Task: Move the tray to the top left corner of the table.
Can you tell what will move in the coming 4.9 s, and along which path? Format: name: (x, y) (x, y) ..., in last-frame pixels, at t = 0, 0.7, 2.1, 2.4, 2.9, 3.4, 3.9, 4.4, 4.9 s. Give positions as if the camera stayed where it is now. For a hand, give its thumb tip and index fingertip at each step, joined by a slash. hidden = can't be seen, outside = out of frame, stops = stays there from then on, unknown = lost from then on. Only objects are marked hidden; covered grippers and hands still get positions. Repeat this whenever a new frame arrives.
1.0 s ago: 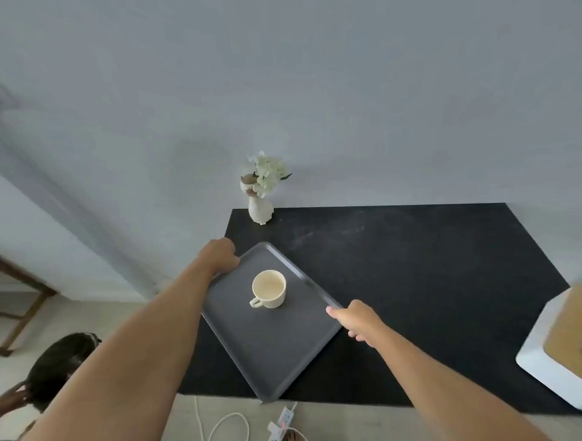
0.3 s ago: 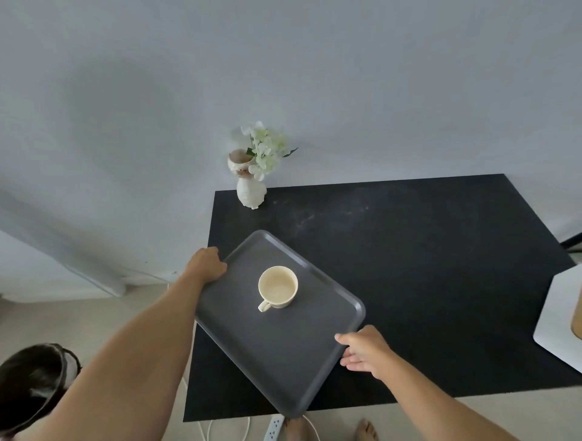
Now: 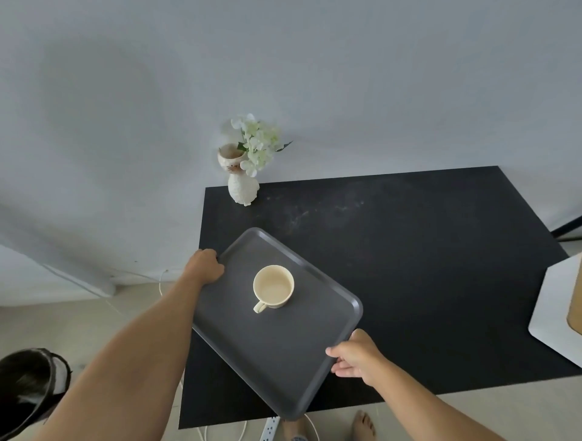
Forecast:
gray rectangular tray: (275, 318) (286, 299) (334, 220) (334, 217) (331, 216) (331, 216) stops
cream cup: (273, 286) (289, 267) (327, 198) (326, 195) (324, 195) stops
left hand: (217, 264)/(214, 265) (213, 265)/(218, 260) (268, 220)/(268, 219) (269, 217)/(268, 217) (269, 216)/(267, 217) (267, 217)/(265, 216) (271, 209)/(264, 214) (301, 207)/(289, 207) (389, 230)/(363, 228)
right hand: (328, 353)/(335, 346) (362, 318)/(364, 308) (394, 209)/(395, 203) (392, 206)/(393, 200) (389, 204)/(388, 200) (388, 206)/(386, 205) (382, 204)/(386, 204) (414, 197)/(418, 194) (510, 227)/(515, 221)

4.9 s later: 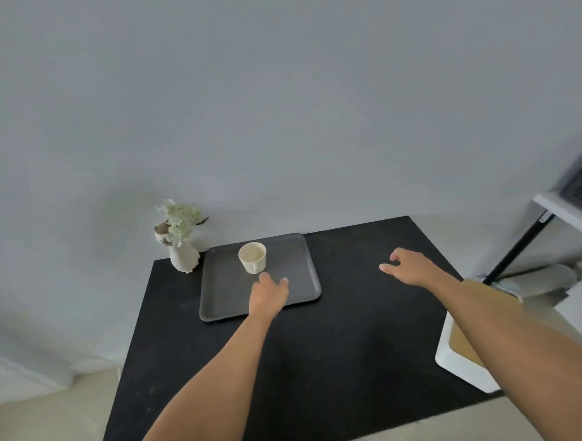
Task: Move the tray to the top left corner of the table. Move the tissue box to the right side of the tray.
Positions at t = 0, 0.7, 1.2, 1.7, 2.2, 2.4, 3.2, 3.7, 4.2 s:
white tissue box with wooden lid: (470, 341) (470, 341) (469, 335) (450, 326) (397, 283) (378, 262) (342, 231) (339, 232) (336, 231)
left hand: (283, 279)/(269, 280) (427, 331)/(395, 327) (480, 342)/(445, 348) (464, 338)/(423, 336) (382, 290)/(371, 283) (355, 263)/(354, 259) (321, 227)/(326, 221) (317, 228)/(321, 223) (314, 227)/(320, 219)
right hand: (381, 265)/(391, 260) (487, 280)/(494, 275) (493, 293)/(495, 287) (490, 292)/(485, 287) (439, 263)/(437, 255) (416, 244)/(415, 236) (368, 212)/(368, 211) (364, 215)/(365, 214) (361, 214)/(363, 214)

